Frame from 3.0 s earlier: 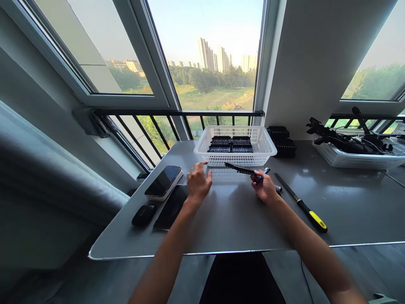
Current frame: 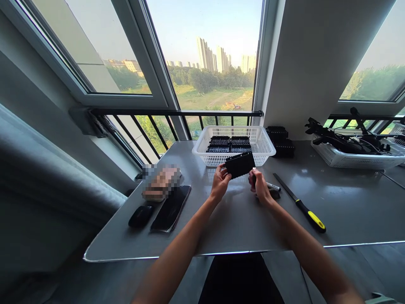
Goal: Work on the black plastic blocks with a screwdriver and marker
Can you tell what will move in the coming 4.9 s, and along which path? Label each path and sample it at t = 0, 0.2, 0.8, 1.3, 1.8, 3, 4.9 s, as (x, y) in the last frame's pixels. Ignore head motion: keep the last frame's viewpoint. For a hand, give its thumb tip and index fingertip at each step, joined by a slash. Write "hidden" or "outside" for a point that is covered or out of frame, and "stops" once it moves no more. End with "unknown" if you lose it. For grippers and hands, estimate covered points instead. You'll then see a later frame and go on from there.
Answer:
black plastic block: (240, 165) (245, 166) (249, 170) (245, 167) (243, 166) (241, 170) (232, 167)
small blue lighter: (254, 179) (246, 186) (246, 188) (247, 184) (254, 182) (262, 173) (255, 173)
left hand: (233, 174)/(229, 165) (236, 175)/(232, 167) (240, 178)/(237, 169) (235, 176)/(233, 166) (232, 174)/(230, 164) (234, 172)/(229, 168) (227, 169)/(225, 167)
right hand: (251, 171)/(251, 180) (245, 179)/(244, 185) (244, 181)/(245, 186) (248, 175)/(248, 184) (254, 173)/(254, 181) (249, 171)/(255, 176) (250, 172)/(250, 169)

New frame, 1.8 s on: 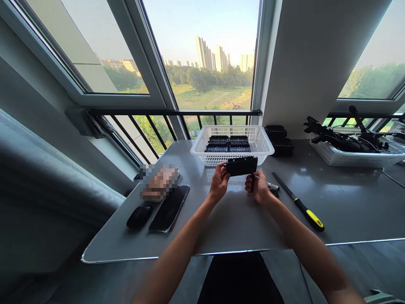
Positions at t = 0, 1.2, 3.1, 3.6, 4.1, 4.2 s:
black plastic block: (242, 165) (239, 169) (230, 166) stops
small blue lighter: (252, 182) (260, 173) (253, 173) (239, 191) stops
left hand: (231, 174)/(229, 164) (232, 171)/(227, 167) (225, 169)/(223, 167) stops
right hand: (252, 173)/(253, 180) (247, 170)/(253, 175) (248, 171)/(248, 169) (236, 194)/(236, 182) (283, 191)/(289, 181) (286, 194)/(291, 184)

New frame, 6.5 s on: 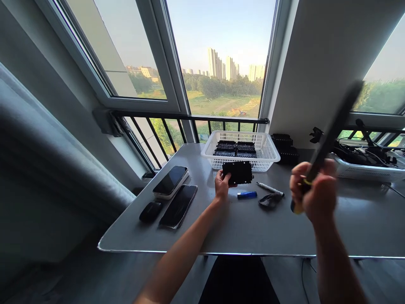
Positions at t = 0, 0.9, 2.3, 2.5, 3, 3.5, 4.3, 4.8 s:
black plastic block: (237, 172) (244, 178) (240, 175) (241, 175) (240, 175) (243, 178) (242, 176) (248, 182)
metal file with yellow and black handle: hidden (257, 183) (268, 179) (263, 182) (263, 182) (258, 184) (274, 176) (272, 177)
left hand: (231, 173)/(228, 171) (240, 177)/(235, 171) (235, 176)/(229, 171) (236, 176)/(230, 172) (235, 175)/(229, 171) (239, 178)/(233, 173) (238, 176)/(232, 172) (243, 181)/(238, 174)

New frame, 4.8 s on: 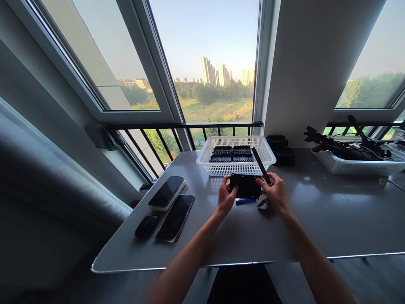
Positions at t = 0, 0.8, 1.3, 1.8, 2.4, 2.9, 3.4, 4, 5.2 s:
black plastic block: (245, 187) (237, 180) (243, 187) (237, 185) (236, 185) (236, 185) (237, 185) (236, 185) (243, 183)
metal file with yellow and black handle: (268, 181) (264, 183) (263, 184) (254, 187) (254, 187) (252, 189) (252, 188) (259, 185) (267, 180)
left hand: (240, 186)/(235, 179) (230, 177)/(226, 178) (245, 188)/(239, 178) (238, 183)/(232, 178) stops
right hand: (257, 180)/(261, 178) (253, 183)/(256, 173) (253, 183)/(252, 180) (250, 185)/(253, 195) (251, 184)/(254, 194) (250, 185)/(253, 196) (250, 185)/(255, 196) (255, 181)/(257, 193) (265, 175)/(263, 180)

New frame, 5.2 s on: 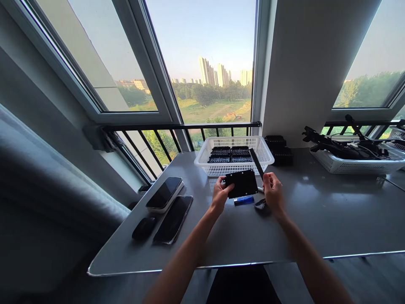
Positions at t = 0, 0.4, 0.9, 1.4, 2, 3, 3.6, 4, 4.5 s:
metal file with yellow and black handle: (265, 180) (253, 190) (256, 188) (260, 184) (259, 185) (253, 190) (260, 186) (256, 187) (267, 180)
right hand: (263, 176)/(261, 180) (248, 186)/(255, 192) (251, 182)/(259, 190) (257, 179)/(263, 188) (256, 179)/(263, 188) (248, 184)/(254, 191) (256, 179)/(263, 188) (252, 181)/(258, 190) (252, 181)/(264, 175)

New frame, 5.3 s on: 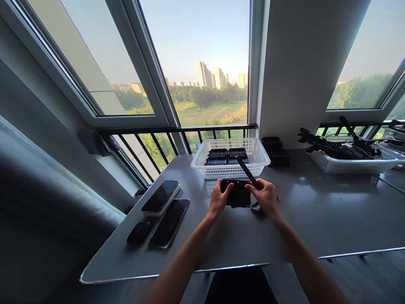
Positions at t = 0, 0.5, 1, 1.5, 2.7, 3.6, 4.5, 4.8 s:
black plastic block: (237, 193) (235, 184) (238, 192) (233, 186) (231, 187) (229, 187) (234, 183) (235, 183)
metal file with yellow and black handle: (258, 186) (260, 185) (259, 183) (247, 193) (247, 192) (253, 188) (251, 192) (249, 192)
left hand: (233, 184)/(229, 182) (229, 184)/(227, 180) (238, 189)/(232, 182) (233, 188)/(228, 180) (231, 187)/(225, 182) (230, 186)/(222, 181) (224, 178)/(232, 180) (220, 176)/(235, 178)
right hand: (247, 184)/(249, 187) (248, 183)/(252, 175) (251, 180)/(250, 181) (241, 190)/(243, 197) (241, 191)/(240, 195) (248, 186)/(249, 188) (246, 192)/(241, 186) (249, 190)/(243, 185)

